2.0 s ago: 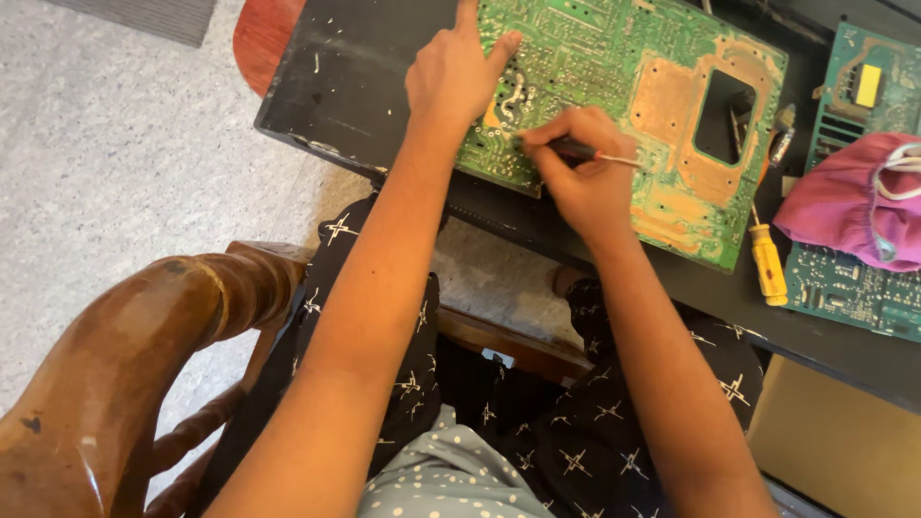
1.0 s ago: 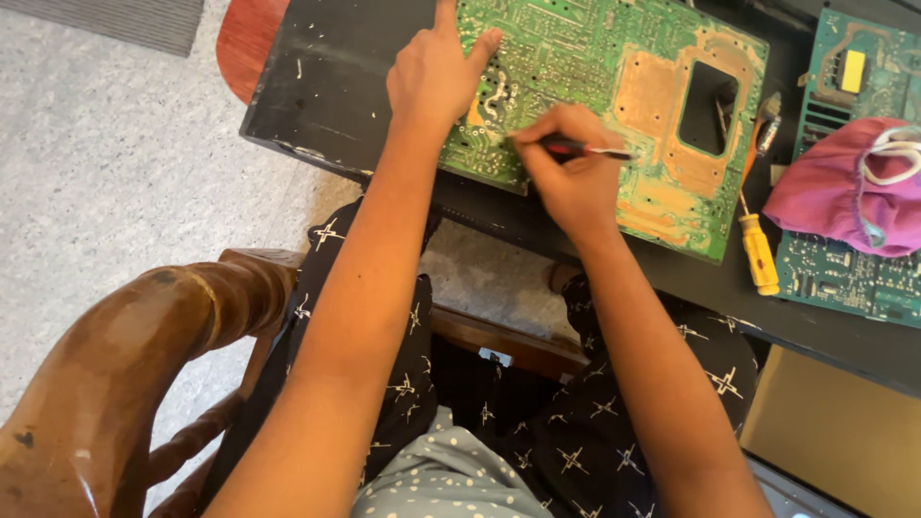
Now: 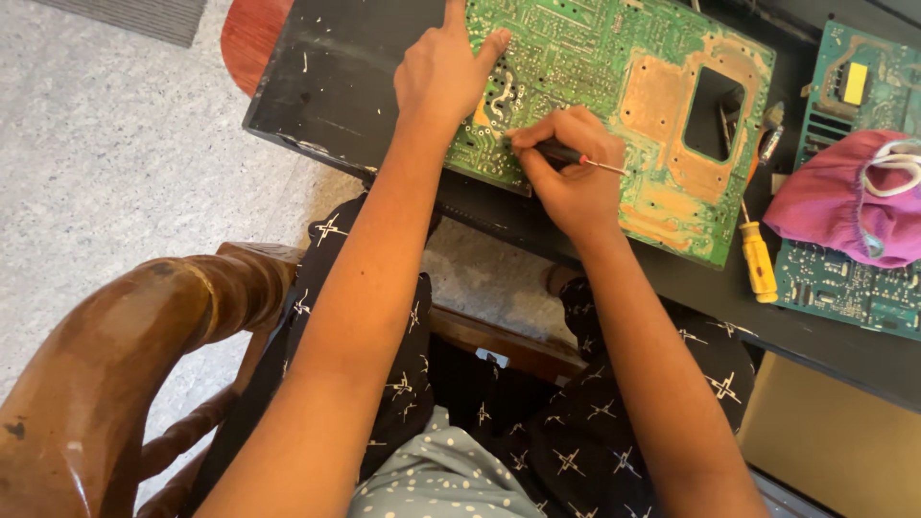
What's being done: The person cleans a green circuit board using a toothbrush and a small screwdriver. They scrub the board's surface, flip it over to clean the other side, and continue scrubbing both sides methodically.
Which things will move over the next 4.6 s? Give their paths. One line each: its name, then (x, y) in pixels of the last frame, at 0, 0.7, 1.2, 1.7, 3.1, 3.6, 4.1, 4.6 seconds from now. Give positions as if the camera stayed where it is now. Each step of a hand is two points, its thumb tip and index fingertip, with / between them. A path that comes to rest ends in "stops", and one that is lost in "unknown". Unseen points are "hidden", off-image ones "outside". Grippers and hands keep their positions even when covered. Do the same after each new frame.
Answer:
small red and black screwdriver: (564, 152) (572, 154) (578, 144) (577, 149) (762, 181) hidden hidden hidden
orange toothbrush: (754, 161) (754, 161) (754, 161) (754, 161) (754, 161) (698, 151) (548, 200) (559, 186)
right hand: (520, 143)/(524, 143) (526, 143)/(530, 142) (530, 138)/(535, 139) (525, 140)/(530, 142) (735, 198)/(776, 172) (697, 198)/(701, 171) (583, 241)/(578, 206) (601, 237)/(597, 201)

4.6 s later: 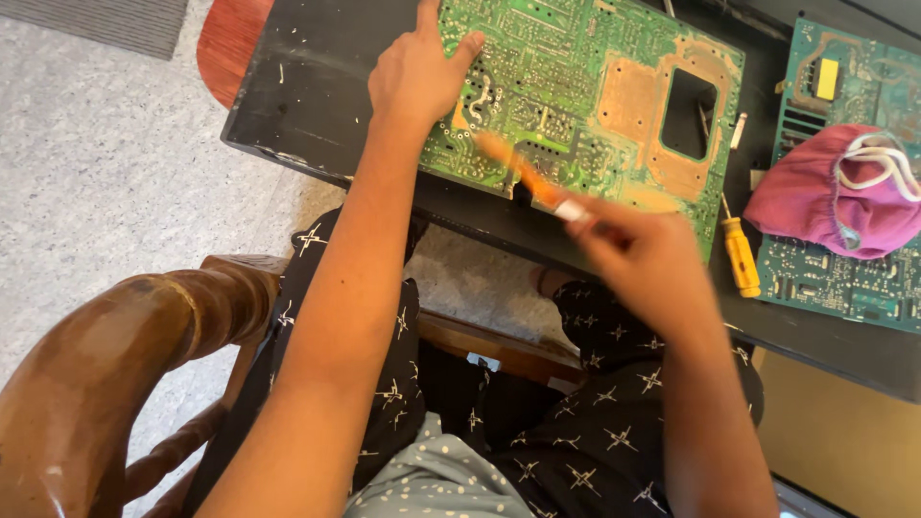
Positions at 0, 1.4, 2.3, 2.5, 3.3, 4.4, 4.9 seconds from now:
small red and black screwdriver: hidden hidden (723, 134) (557, 149) (519, 150) (527, 154) (527, 151)
orange toothbrush: (541, 187) (681, 119) hidden hidden (696, 126) stops
left hand: (479, 40)/outside (476, 42)/outside (482, 40)/outside (480, 43)/outside (481, 41)/(432, 16) (480, 43)/(432, 6) (481, 43)/(432, 2)
right hand: (584, 236)/(579, 201) (695, 164)/(702, 141) (700, 147)/(707, 101) (555, 163)/(534, 141) (522, 153)/(496, 141) (523, 155)/(509, 149) (527, 155)/(512, 145)

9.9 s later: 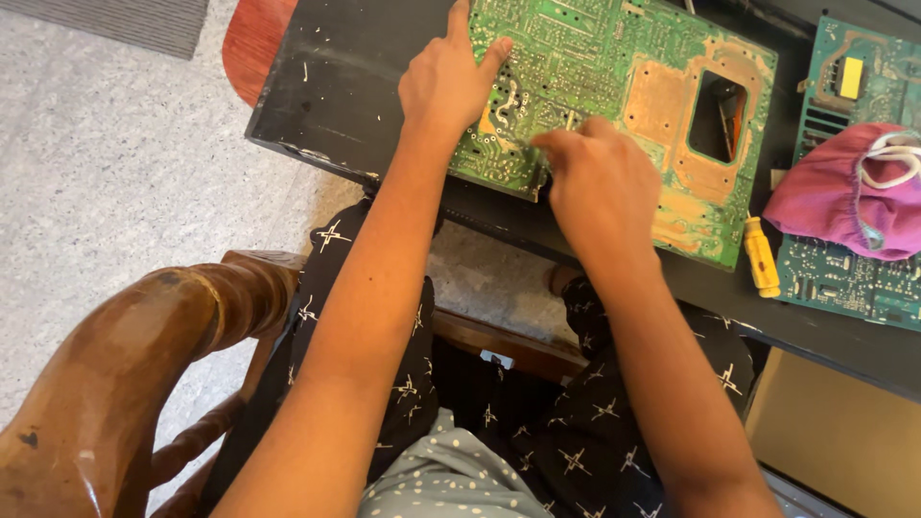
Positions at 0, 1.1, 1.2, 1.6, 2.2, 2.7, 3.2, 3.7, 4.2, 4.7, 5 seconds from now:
small red and black screwdriver: (555, 150) (792, 145) (792, 152) (753, 174) (762, 166) stops
orange toothbrush: (737, 127) (737, 127) (737, 127) (737, 127) (737, 127) (757, 201) (752, 192) (710, 155) (622, 166) (574, 156) (665, 112)
left hand: (507, 42)/outside (505, 41)/outside (505, 43)/outside (495, 38)/outside (492, 35)/outside (490, 29)/outside (492, 32)/outside (483, 25)/outside (472, 3)/(448, 5) outside/(457, 16) outside/(457, 8)
right hand: (558, 150)/(535, 140) (772, 138)/(788, 112) (790, 149)/(807, 132) (759, 181)/(766, 162) (739, 208)/(755, 199) (728, 185)/(741, 179) (726, 188)/(736, 186) (664, 198)/(659, 137) (606, 206)/(591, 165) (578, 196)/(556, 155) (631, 135)/(628, 96)

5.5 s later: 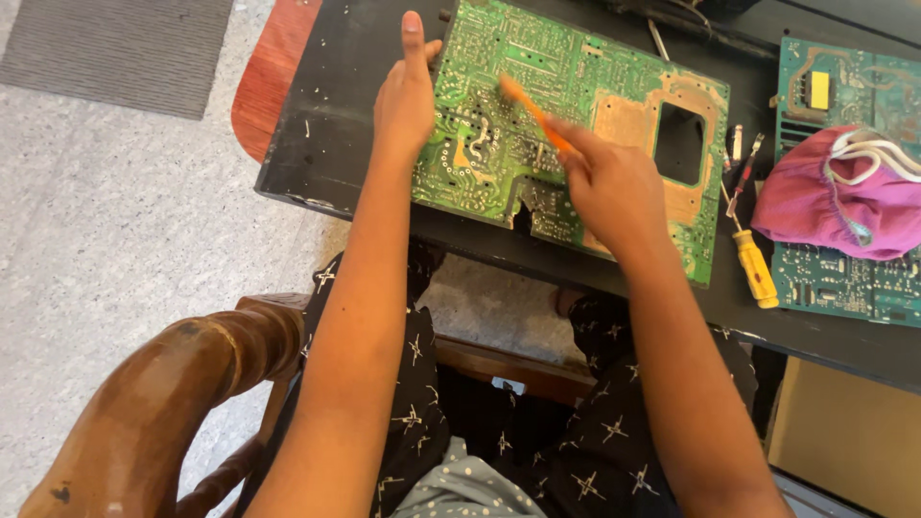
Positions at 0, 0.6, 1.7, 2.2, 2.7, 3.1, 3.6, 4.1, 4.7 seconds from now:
orange toothbrush: (550, 129) (501, 120) (633, 75) (581, 78) (552, 96) (612, 87) (571, 81) (583, 72) (602, 92)
left hand: (408, 26)/(436, 42) (379, 19)/(440, 36) (467, 41)/(439, 32) (466, 49)/(437, 35) (468, 48)/(438, 34) (460, 42)/(437, 32) (456, 38)/(436, 37) stops
right hand: (560, 158)/(542, 121) (519, 149)/(494, 116) (632, 99)/(634, 65) (591, 87)/(588, 109) (564, 133)/(554, 91) (614, 101)/(613, 90) (577, 97)/(576, 80) (593, 97)/(584, 64) (615, 130)/(606, 97)

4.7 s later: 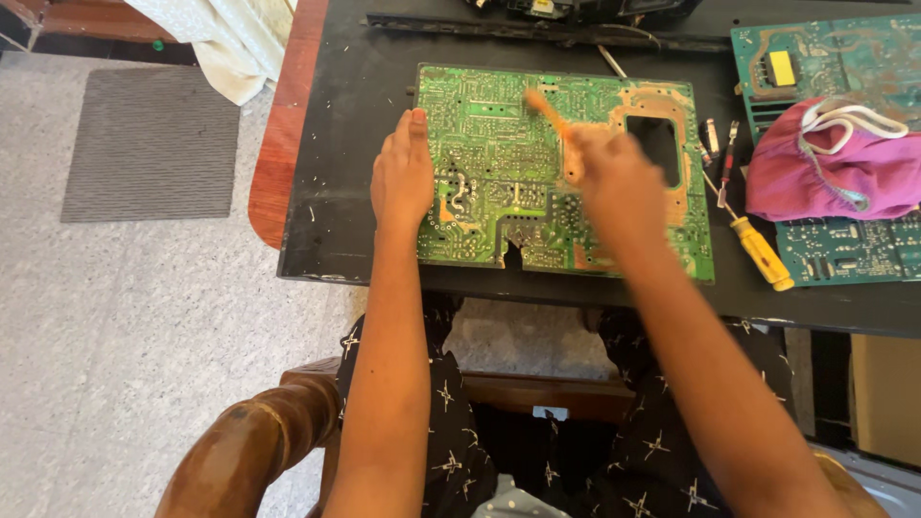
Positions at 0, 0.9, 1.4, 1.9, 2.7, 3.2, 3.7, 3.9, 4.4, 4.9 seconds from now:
orange toothbrush: (564, 129) (512, 162) (487, 186) (505, 208) (577, 172) (589, 159) (552, 195) (605, 162) (590, 168) (585, 172)
right hand: (585, 161)/(569, 134) (544, 190)/(520, 168) (524, 217)/(504, 197) (545, 230)/(529, 214) (602, 193)/(576, 171) (615, 182)/(593, 158) (592, 221)/(560, 190) (626, 188)/(603, 157) (617, 194)/(593, 165) (620, 201)/(593, 170)

